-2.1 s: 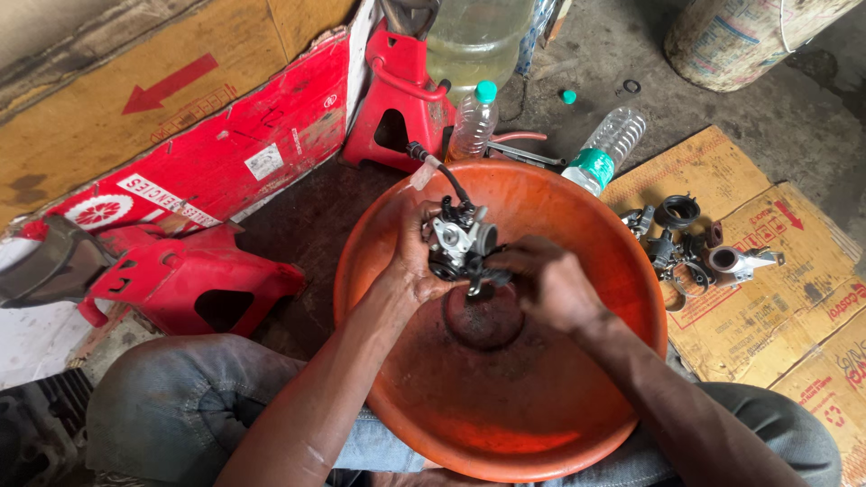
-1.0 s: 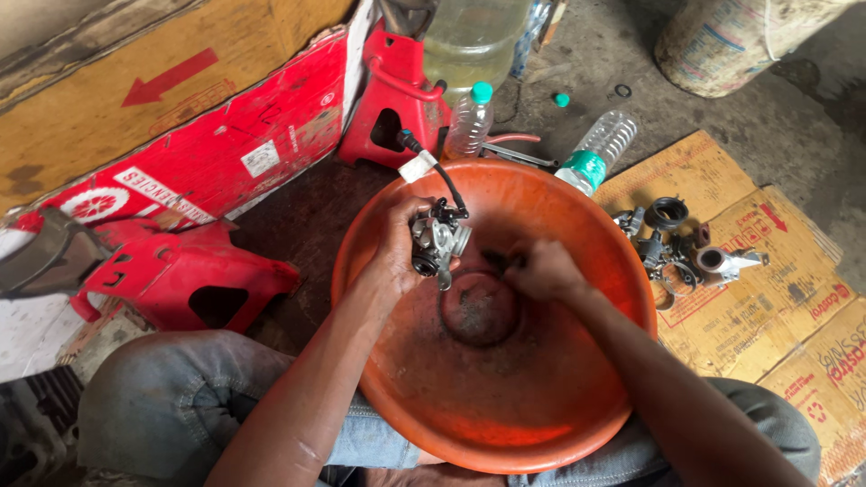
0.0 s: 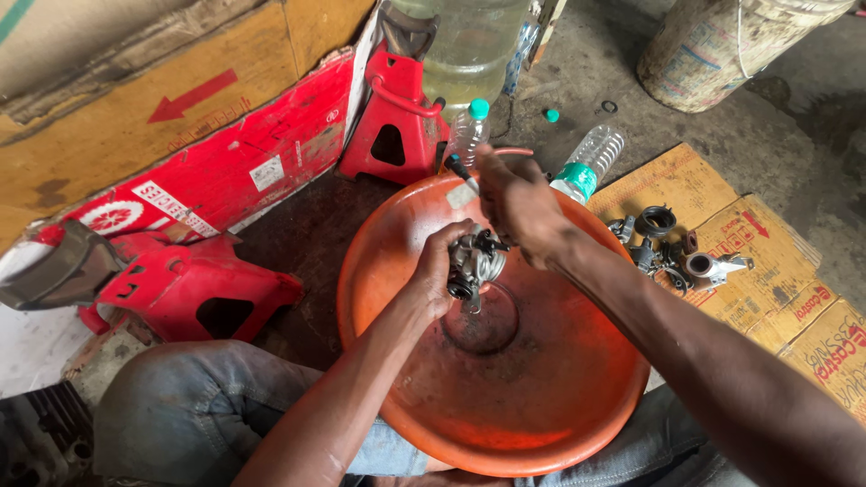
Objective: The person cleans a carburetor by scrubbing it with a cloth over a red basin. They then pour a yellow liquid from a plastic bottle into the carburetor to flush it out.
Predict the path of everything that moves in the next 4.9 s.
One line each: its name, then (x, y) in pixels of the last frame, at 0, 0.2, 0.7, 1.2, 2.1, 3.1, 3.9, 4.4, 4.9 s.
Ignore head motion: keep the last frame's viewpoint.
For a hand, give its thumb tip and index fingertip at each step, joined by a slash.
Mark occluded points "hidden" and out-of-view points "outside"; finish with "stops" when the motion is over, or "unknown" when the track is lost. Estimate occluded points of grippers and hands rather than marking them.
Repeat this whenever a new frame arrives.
metal carburetor with black cable: (475, 261) (477, 263) (483, 267) (483, 274) (480, 267) (476, 289) (471, 254) (470, 244) (471, 241)
left hand: (467, 223)/(484, 240) (468, 222)/(491, 241) (473, 226)/(486, 243) (473, 225)/(494, 244) (472, 224)/(491, 236) (461, 234)/(492, 250) (487, 233)/(474, 230) (495, 241)/(469, 204) (497, 261)/(469, 215)
right hand: (488, 146)/(497, 195) (450, 139)/(470, 196) (436, 155)/(466, 201) (435, 155)/(455, 206) (432, 185)/(446, 199) (455, 235)/(479, 229) (485, 201)/(514, 199) (523, 272)/(525, 248) (474, 293)/(471, 277)

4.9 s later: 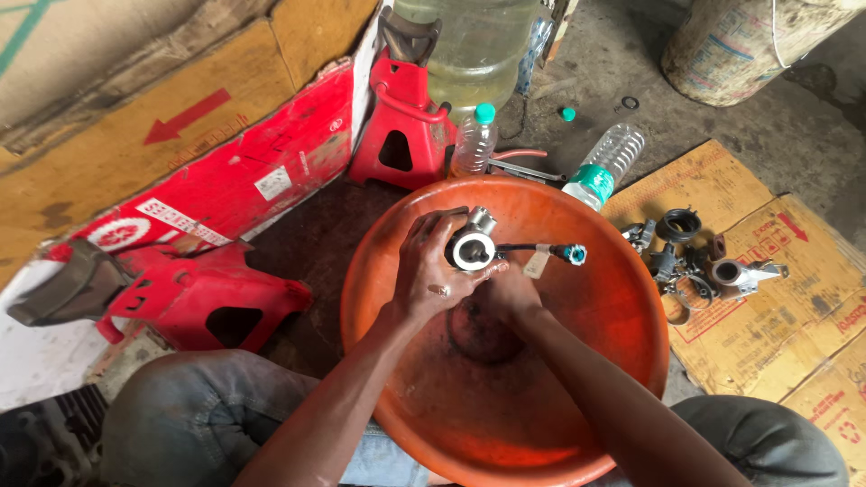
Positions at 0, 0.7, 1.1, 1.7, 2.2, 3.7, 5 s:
dark grey cloth: hidden (490, 287) (492, 274) (493, 255) (520, 242) (487, 269) (487, 266)
left hand: (499, 264)/(469, 218) (474, 254)/(459, 230) (473, 263)/(474, 223) (467, 262)/(475, 227) (488, 256)/(470, 234) (472, 279)/(469, 251) (468, 263)/(473, 231)
right hand: (482, 294)/(479, 278) (478, 279)/(474, 249) (491, 296)/(472, 260) (488, 294)/(483, 263) (535, 254)/(530, 235) (508, 302)/(494, 280) (494, 298)/(487, 276)

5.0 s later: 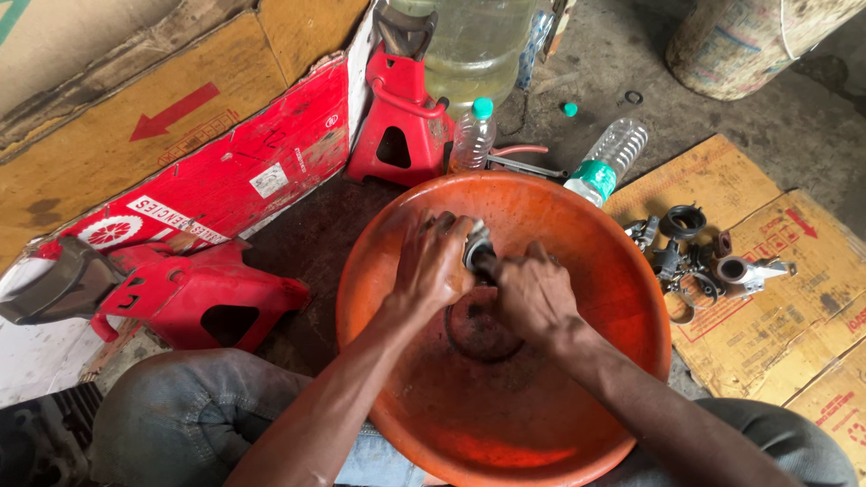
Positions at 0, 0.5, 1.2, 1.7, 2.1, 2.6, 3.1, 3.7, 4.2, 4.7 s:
metal carburetor with black cable: (475, 248) (474, 261) (468, 275) (471, 255) (467, 259) (454, 261) (457, 248) (462, 249) (442, 241) (442, 243)
dark grey cloth: (484, 264) (484, 279) (478, 290) (479, 295) (478, 293) (486, 284) (552, 213) (547, 241) (526, 260) (486, 255)
left hand: (465, 261)/(470, 228) (485, 293)/(478, 246) (455, 292)/(463, 261) (470, 262)/(471, 241) (467, 271)/(462, 243) (467, 294)/(463, 244) (474, 287)/(468, 230) (484, 278)/(473, 237) (409, 212)/(461, 210) (406, 214)/(446, 203)
right hand: (492, 297)/(485, 274) (485, 301)/(479, 280) (482, 288)/(475, 285) (476, 288)/(464, 276) (470, 285)/(463, 272) (491, 277)/(464, 253) (588, 218)/(572, 203) (552, 225)/(542, 221) (519, 239)/(512, 238) (492, 289)/(466, 246)

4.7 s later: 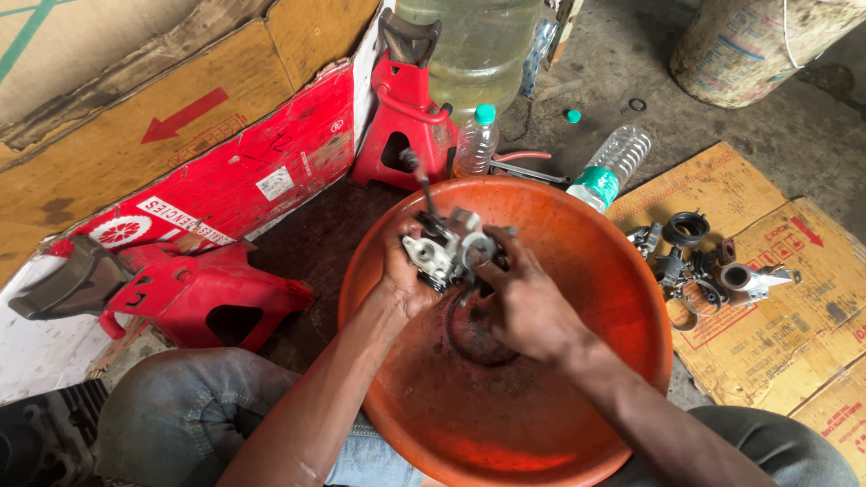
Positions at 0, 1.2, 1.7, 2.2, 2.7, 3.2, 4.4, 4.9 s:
dark grey cloth: (492, 262) (537, 261) (483, 315) (485, 301) (469, 313) (480, 332) (525, 296) (463, 288)
left hand: (415, 221)/(454, 211) (414, 212)/(449, 211) (414, 217)/(443, 201) (396, 198)/(447, 190) (411, 206)/(440, 194) (419, 220)/(465, 209) (418, 209)/(439, 207) (424, 221)/(441, 222)
right hand: (498, 297)/(474, 253) (557, 264)/(529, 255) (474, 281)/(462, 266) (503, 256)/(475, 272) (499, 248)/(457, 249) (488, 259)/(472, 272) (516, 263)/(514, 248) (476, 273)/(489, 214)

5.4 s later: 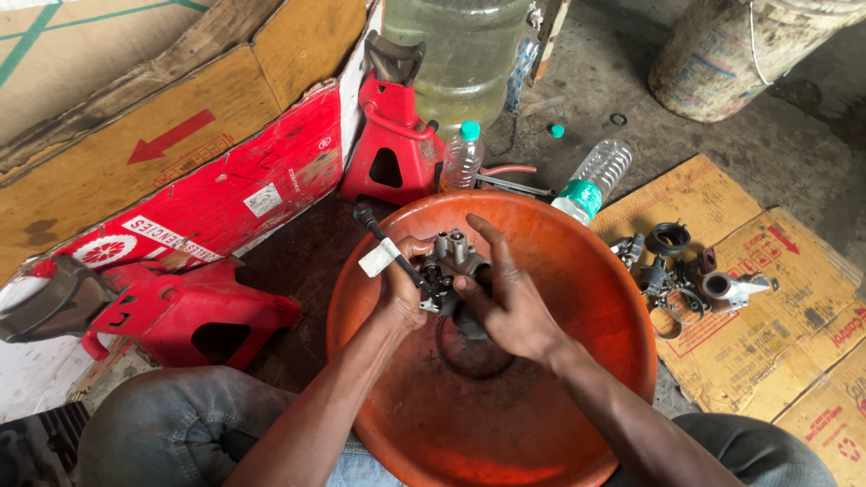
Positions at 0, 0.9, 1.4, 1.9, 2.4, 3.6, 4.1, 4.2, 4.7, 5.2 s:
metal carburetor with black cable: (447, 268) (444, 265) (435, 267) (446, 288) (444, 276) (429, 266) (431, 266) (431, 266) (438, 270) (443, 277)
dark grey cloth: (472, 308) (470, 331) (470, 291) (477, 329) (478, 323) (499, 271) (495, 292) (514, 284) (505, 245) (472, 269)
left hand: (423, 242)/(440, 246) (419, 241)/(436, 244) (410, 232)/(428, 236) (400, 228)/(439, 257) (404, 222)/(442, 241) (405, 229)/(427, 237) (407, 230)/(431, 233) (404, 225)/(430, 236) (410, 226)/(439, 241) (418, 240)/(443, 248)
right hand: (457, 282)/(473, 213) (461, 282)/(470, 219) (450, 279)/(460, 240) (475, 310)/(424, 278) (476, 294)/(429, 253) (510, 234)/(499, 252) (510, 305)/(498, 291) (521, 277)/(508, 270) (511, 245)/(509, 230) (463, 319)/(467, 233)

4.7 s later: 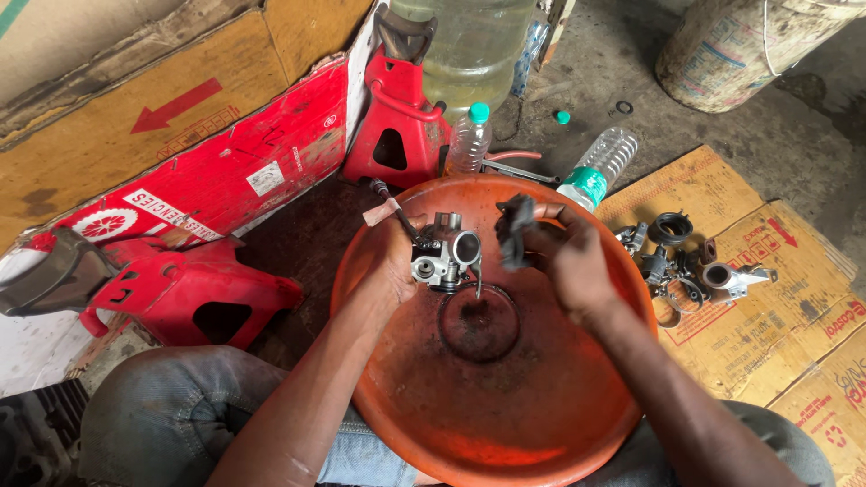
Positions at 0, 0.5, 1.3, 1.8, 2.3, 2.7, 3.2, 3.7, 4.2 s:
metal carburetor with black cable: (444, 254) (448, 262) (455, 255) (464, 249) (449, 270) (450, 278) (448, 274) stops
dark grey cloth: (514, 230) (481, 252) (486, 248) (502, 246) (479, 253) (481, 272) (481, 262) (479, 252) (484, 255)
left hand: (417, 209)/(445, 225) (425, 223)/(450, 232) (436, 221)/(455, 229) (441, 211)/(453, 211) (434, 228)/(454, 238) (440, 239)/(453, 250) (435, 228)/(457, 235) (429, 225)/(452, 236) (444, 236)/(467, 253)
right hand: (521, 230)/(519, 214) (470, 303)/(478, 216) (466, 270)/(502, 203) (475, 260)/(498, 202) (465, 292)/(443, 252) (491, 325)/(440, 296) (484, 293)/(444, 248) (473, 299)/(438, 259) (497, 314)/(449, 290)

